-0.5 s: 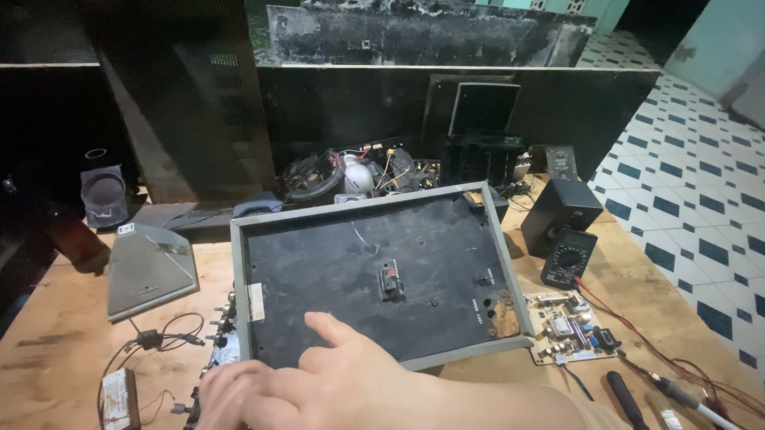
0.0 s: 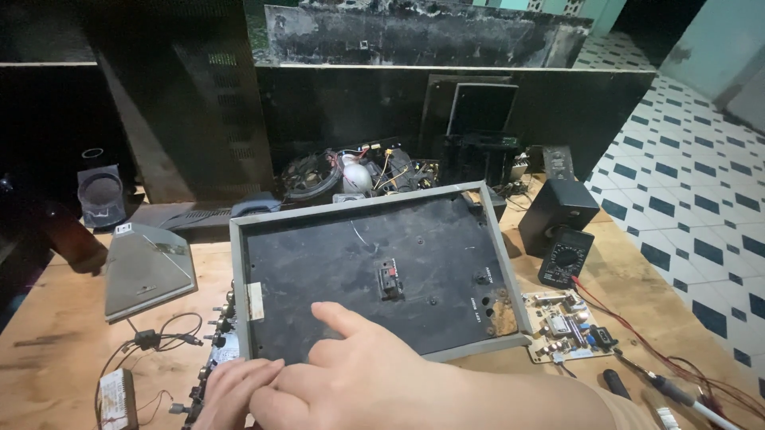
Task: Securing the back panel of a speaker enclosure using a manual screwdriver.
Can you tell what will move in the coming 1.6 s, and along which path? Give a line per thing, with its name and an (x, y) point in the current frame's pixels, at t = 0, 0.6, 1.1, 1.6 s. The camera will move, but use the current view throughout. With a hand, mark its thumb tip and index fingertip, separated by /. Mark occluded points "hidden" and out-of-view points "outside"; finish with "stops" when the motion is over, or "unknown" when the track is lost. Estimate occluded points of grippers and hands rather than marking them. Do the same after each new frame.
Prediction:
left hand: (264, 390)/(280, 364) (286, 399)/(293, 380) (284, 411)/(313, 401) (300, 419)/(316, 374)
right hand: (282, 405)/(303, 409) (301, 393)/(321, 413) (306, 418)/(314, 422) (311, 395)/(334, 411)

